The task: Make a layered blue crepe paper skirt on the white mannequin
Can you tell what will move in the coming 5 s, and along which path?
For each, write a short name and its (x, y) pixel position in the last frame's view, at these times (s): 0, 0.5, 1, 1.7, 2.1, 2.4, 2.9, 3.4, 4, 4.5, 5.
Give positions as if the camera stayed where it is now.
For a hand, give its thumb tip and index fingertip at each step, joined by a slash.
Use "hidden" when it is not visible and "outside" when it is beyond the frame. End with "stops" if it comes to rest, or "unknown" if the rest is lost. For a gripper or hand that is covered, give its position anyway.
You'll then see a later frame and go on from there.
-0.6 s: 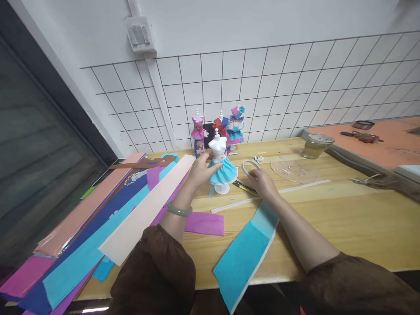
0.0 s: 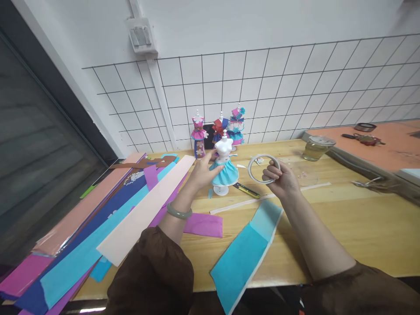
roll of white tape: (264, 170) (264, 177) (259, 178) (243, 204) (244, 199) (239, 198) (245, 195) (259, 189) (249, 155) (233, 155) (236, 158)
left hand: (224, 167)/(219, 149) (225, 180)/(220, 175) (245, 182)/(249, 185) (243, 182)/(245, 187) (242, 181)/(242, 187) (243, 182)/(244, 189) (241, 180)/(243, 187) (230, 167)/(233, 174) (228, 164)/(225, 152) (224, 159)/(222, 150) (226, 158)/(224, 150)
right hand: (274, 159)/(273, 166) (274, 157)/(271, 173) (263, 160)/(261, 173) (251, 170)/(246, 177) (246, 178)/(244, 187) (244, 189)/(238, 191) (244, 189)/(241, 192) (252, 176)/(252, 185) (244, 160)/(250, 163) (230, 151)/(240, 155) (229, 152)/(237, 155)

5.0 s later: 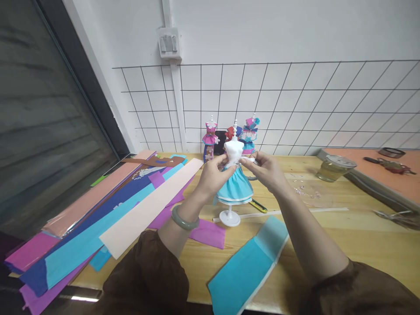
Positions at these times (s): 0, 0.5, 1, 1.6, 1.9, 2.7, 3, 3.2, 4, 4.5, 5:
white mannequin with blue skirt: (234, 179) (234, 179) (233, 178) (235, 179) (233, 178) (234, 188) (233, 188) (234, 188) (235, 195) (235, 186) (239, 178)
left hand: (238, 167)/(236, 158) (238, 167)/(237, 158) (236, 165)/(233, 156) (242, 166)/(238, 156) (236, 162)/(237, 154) (237, 169)/(245, 161) (237, 170)/(245, 162) (236, 170)/(246, 162) (239, 171)/(248, 157) (237, 167)/(240, 151) (238, 164)/(244, 156)
right hand: (241, 161)/(249, 165) (241, 160)/(249, 164) (241, 159)/(250, 164) (241, 160)/(252, 165) (241, 160)/(248, 166) (244, 168)/(246, 173) (242, 170)/(240, 169) (242, 171)/(238, 168) (243, 176)/(238, 179) (244, 172)/(236, 170) (248, 164)/(241, 159)

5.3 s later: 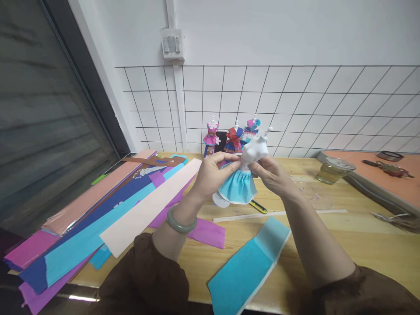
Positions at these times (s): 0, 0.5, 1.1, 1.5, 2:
left hand: (243, 164)/(243, 159) (247, 166)/(241, 160) (252, 169)/(247, 162) (250, 167)/(246, 163) (247, 164)/(246, 158)

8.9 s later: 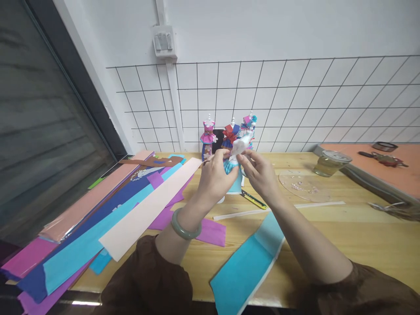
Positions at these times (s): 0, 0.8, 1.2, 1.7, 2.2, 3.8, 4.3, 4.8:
white mannequin with blue skirt: (235, 170) (227, 164) (229, 171) (231, 176) (231, 182) (228, 193) (235, 180) (233, 176)
left hand: (237, 167)/(233, 153) (231, 163)/(226, 148) (234, 164)/(230, 150) (236, 167)/(234, 158) (236, 174)/(236, 163) (236, 166)/(234, 180) (246, 167)/(246, 174) (238, 172)/(238, 162)
right hand: (240, 157)/(236, 157) (241, 158)/(233, 158) (244, 159)/(240, 163) (247, 161)/(245, 163) (249, 168)/(246, 166) (247, 181)/(244, 173) (244, 166)/(245, 161) (241, 166)/(244, 152)

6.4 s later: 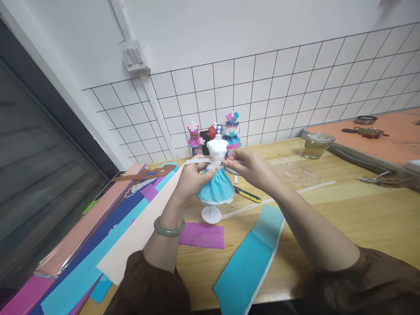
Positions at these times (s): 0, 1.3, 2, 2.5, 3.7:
white mannequin with blue skirt: (216, 177) (217, 181) (221, 178) (218, 180) (199, 166)
roll of white tape: hidden (239, 180) (240, 177) (238, 177) (211, 181)
left hand: (218, 169)/(215, 162) (214, 169)/(212, 165) (228, 185)/(228, 188) (222, 172)/(222, 166) (203, 167)/(207, 163)
right hand: (223, 162)/(232, 167) (219, 170)/(225, 172) (223, 166)/(227, 168) (222, 169)/(221, 169) (213, 170)/(211, 167)

